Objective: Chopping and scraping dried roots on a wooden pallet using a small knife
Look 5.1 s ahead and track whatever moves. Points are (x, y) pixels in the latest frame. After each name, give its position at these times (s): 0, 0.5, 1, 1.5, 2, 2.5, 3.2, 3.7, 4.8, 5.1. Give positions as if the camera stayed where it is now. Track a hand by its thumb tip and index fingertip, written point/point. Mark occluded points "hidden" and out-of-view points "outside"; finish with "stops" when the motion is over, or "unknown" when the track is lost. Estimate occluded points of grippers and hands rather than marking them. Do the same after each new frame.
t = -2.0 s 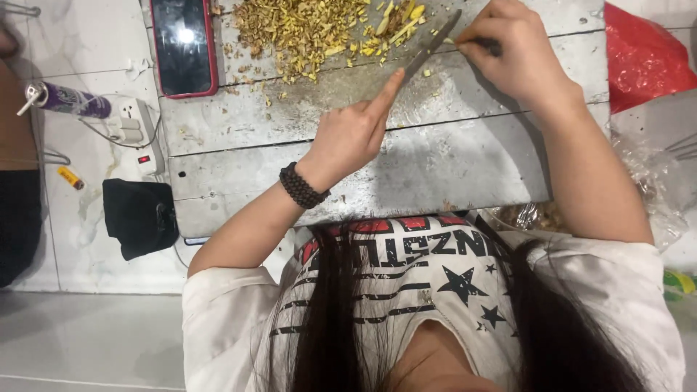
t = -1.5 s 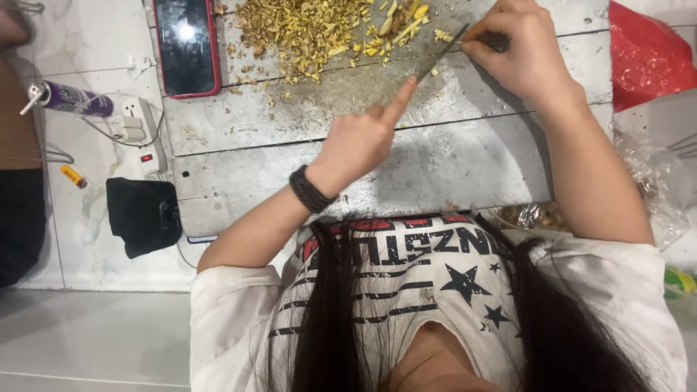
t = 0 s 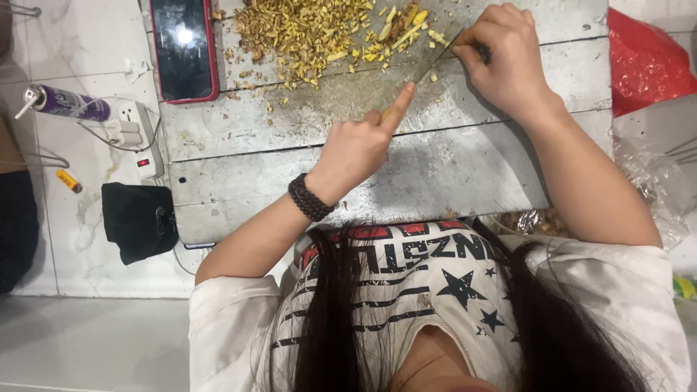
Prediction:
small knife with yellow handle: (415, 84) (410, 85) (376, 55) (357, 48) (363, 53) (356, 58) (377, 70) (360, 64) (373, 66) (374, 70)
short pale root sliver: (451, 48) (449, 48) (439, 36) hidden hidden hidden hidden hidden hidden hidden
left hand: (377, 122)/(404, 79) (379, 117)/(399, 79) (359, 99)/(362, 56) (343, 89)/(338, 41) (348, 92)/(344, 47) (345, 87)/(341, 46) (359, 101)/(366, 62) (339, 95)/(349, 57) (347, 105)/(358, 60) (351, 102)/(359, 61)
right hand: (458, 48)/(459, 47) (456, 47)/(458, 47) (446, 38)/(446, 41) (420, 44)/(413, 30) (412, 40)/(411, 33) (405, 35)/(409, 25) (470, 17)/(472, 16) (463, 39)/(459, 30) (424, 53)/(423, 46) (425, 57)/(420, 45)

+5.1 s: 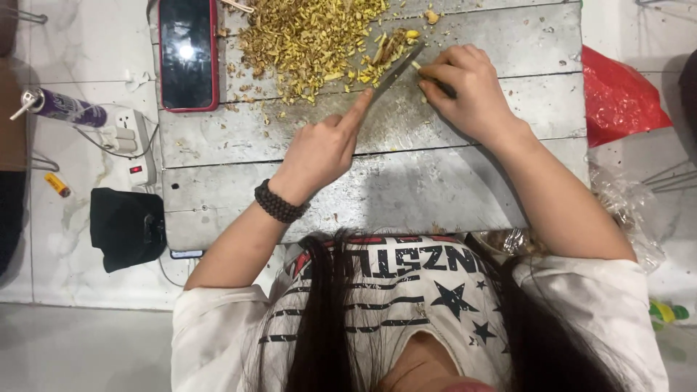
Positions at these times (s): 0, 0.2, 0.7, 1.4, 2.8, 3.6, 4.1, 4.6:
left hand: (353, 122)/(363, 84) (352, 128)/(367, 89) (353, 131)/(362, 88) (353, 133)/(368, 91) (353, 132)/(373, 91) (352, 138)/(373, 92) (352, 136)/(371, 91) (356, 137)/(377, 93)

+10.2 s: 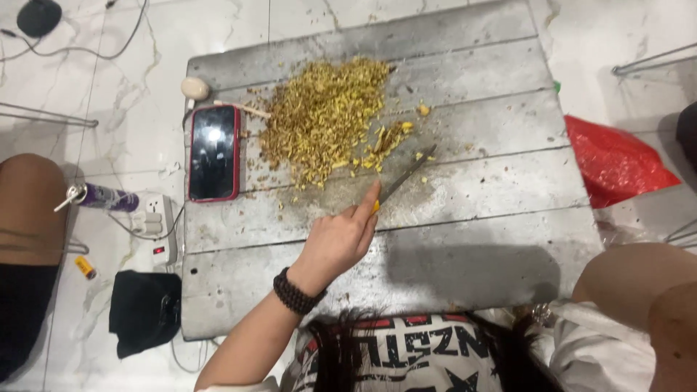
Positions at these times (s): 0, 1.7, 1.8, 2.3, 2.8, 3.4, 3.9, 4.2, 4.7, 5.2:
thin yellowish root strip: (425, 157) (425, 157) (425, 157) (412, 162) stops
left hand: (371, 221)/(378, 186) (363, 215)/(360, 180) (362, 220)/(359, 185) (362, 218)/(368, 182) (360, 222)/(375, 184) stops

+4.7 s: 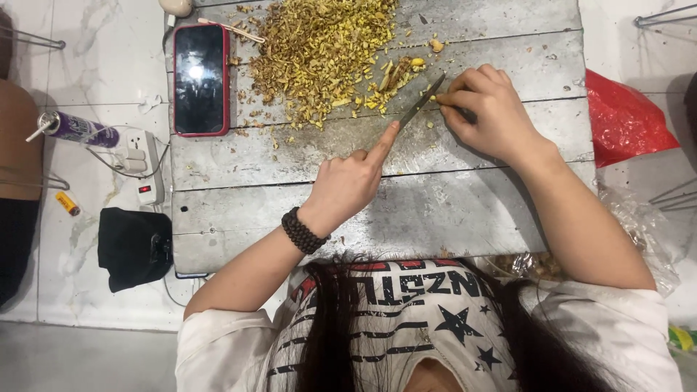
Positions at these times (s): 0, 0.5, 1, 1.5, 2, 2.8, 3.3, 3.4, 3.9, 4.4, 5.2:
small knife with yellow handle: (399, 125) (400, 126) (402, 130) (397, 125) (399, 128) (375, 122) (375, 122) (375, 122) (385, 109) (395, 115) (410, 122)
left hand: (375, 158)/(388, 118) (373, 164)/(390, 120) (370, 170)/(393, 124) (372, 160)/(388, 119) (373, 163)/(390, 122) (317, 125)/(301, 85) (268, 102)/(223, 63) (300, 113)/(282, 76) (368, 133)/(381, 99) (378, 140)/(393, 109) (377, 156)/(406, 118)

